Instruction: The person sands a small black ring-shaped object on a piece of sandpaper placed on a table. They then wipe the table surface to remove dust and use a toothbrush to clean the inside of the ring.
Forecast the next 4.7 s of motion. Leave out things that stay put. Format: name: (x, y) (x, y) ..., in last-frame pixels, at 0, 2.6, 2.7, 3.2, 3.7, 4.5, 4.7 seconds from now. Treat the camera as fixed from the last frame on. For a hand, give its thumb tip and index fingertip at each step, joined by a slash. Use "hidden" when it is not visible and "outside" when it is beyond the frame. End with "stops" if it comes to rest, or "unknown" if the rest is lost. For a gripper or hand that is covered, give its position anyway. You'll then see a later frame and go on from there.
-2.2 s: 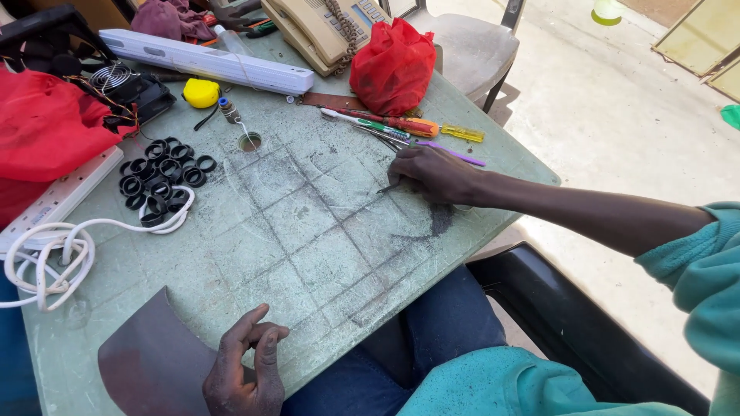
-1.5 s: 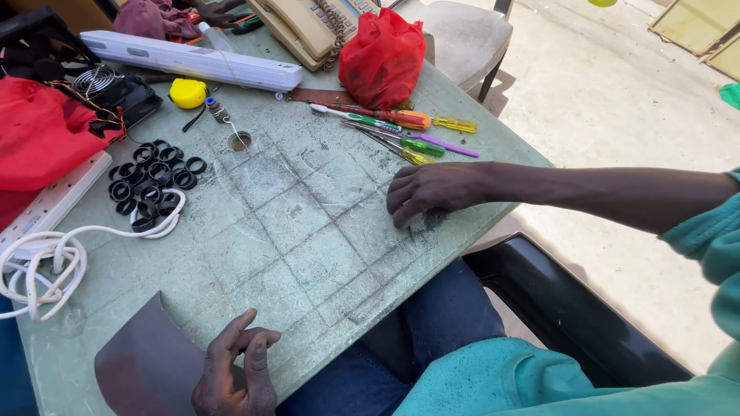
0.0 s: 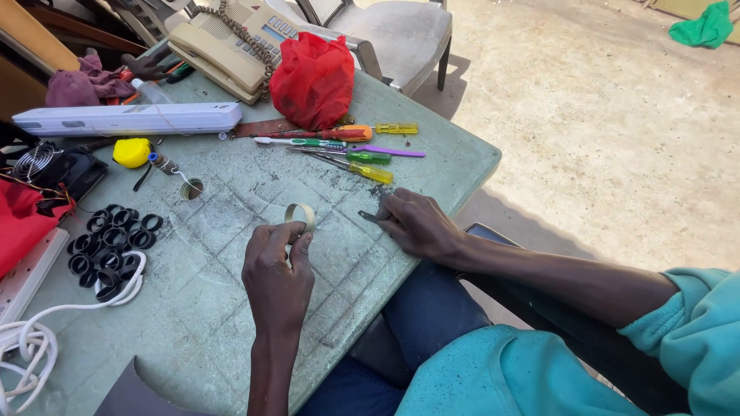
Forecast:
small flat metal blade: (369, 216) (373, 233) (364, 222) (409, 159) (468, 123) (489, 133) (492, 117)
pale cream ring: (299, 217) (283, 266) (275, 272) (285, 269) (295, 267) (289, 273) (263, 274)
left hand: (303, 232)/(301, 230) (294, 279)/(290, 274) (283, 287)/(286, 283) (290, 287)/(291, 282) (298, 289)/(298, 277) (285, 296)/(287, 296) (267, 297)/(267, 297)
right hand: (382, 224)/(384, 221) (392, 235)/(389, 237) (384, 226)/(380, 228) (421, 168)/(417, 174) (466, 126)/(473, 141) (484, 134)/(503, 149) (468, 140)/(485, 153)

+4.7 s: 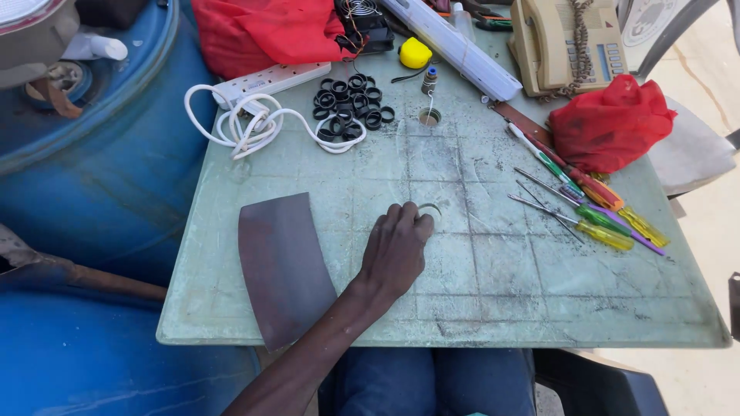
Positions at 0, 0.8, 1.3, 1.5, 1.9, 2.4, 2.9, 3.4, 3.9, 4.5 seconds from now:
small flat metal blade: (734, 289) (499, 248) stops
pale cream ring: (428, 216) (382, 194) stops
green and white toothbrush: (545, 158) (545, 158) (545, 158) (542, 152) (550, 144) (526, 152) (527, 203) (515, 220) (515, 217) (499, 240)
small black ring: hidden hidden hidden hidden hidden hidden (441, 168) (445, 201) (454, 201) (464, 202)
left hand: (422, 235)/(422, 236) (423, 219)/(431, 199) (435, 230)/(442, 192) (407, 201)/(402, 171) (366, 126)/(364, 107) (369, 115)/(380, 100) (437, 166)/(426, 163) (451, 188)/(455, 189) (464, 215)/(448, 181) (471, 209)/(469, 187)
right hand: (683, 283)/(684, 307) (580, 217)/(571, 207) (571, 213)/(568, 201) (556, 164)/(557, 158) (558, 156)/(564, 143) (532, 163)/(532, 149) (535, 211)/(537, 195) (538, 224)/(530, 210) (535, 215)/(521, 206) (519, 241)/(499, 235)

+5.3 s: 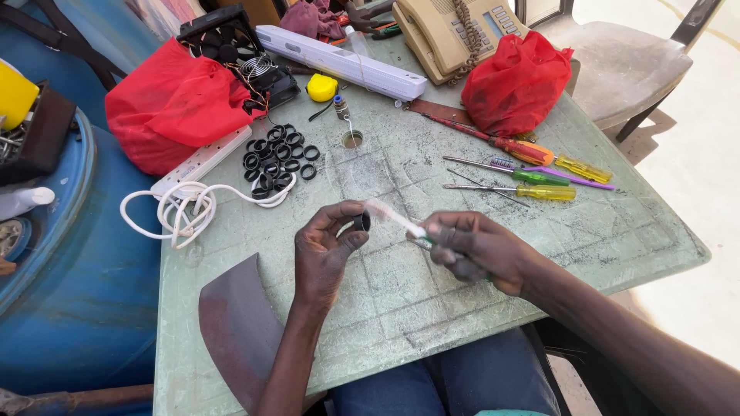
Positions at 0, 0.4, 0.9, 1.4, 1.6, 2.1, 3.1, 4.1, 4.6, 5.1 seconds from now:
green and white toothbrush: (416, 231) (422, 224) (420, 228) (419, 240) (414, 230) (423, 232) (413, 245) (411, 255) (416, 244) (414, 240)
right hand: (429, 231)/(415, 243) (419, 227)/(412, 216) (425, 230)/(412, 223) (424, 244)/(414, 246) (423, 242)/(410, 222) (430, 226)/(413, 246) (414, 250)/(406, 248) (416, 255)/(413, 266) (418, 267)/(422, 243) (417, 249)/(412, 241)

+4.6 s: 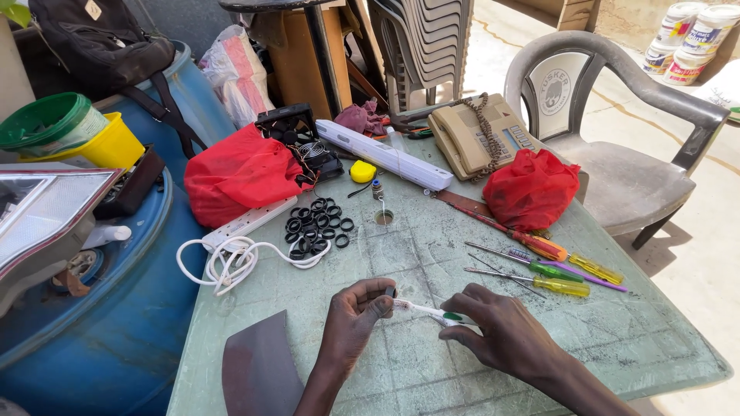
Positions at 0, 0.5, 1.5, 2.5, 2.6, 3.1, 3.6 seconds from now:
green and white toothbrush: (439, 314) (440, 308) (444, 299) (453, 293) (449, 298) (450, 300) (435, 319)
left hand: (391, 298)/(396, 284) (394, 300)/(394, 279) (396, 300)/(396, 281) (391, 299)/(387, 275) (393, 298)/(390, 278) (388, 290)/(379, 283) (387, 300)/(399, 291)
right hand: (440, 336)/(445, 314) (442, 316)/(437, 309) (451, 306)/(443, 303) (456, 298)/(446, 290) (452, 302)/(441, 296) (454, 305)/(444, 300) (444, 326)/(434, 315)

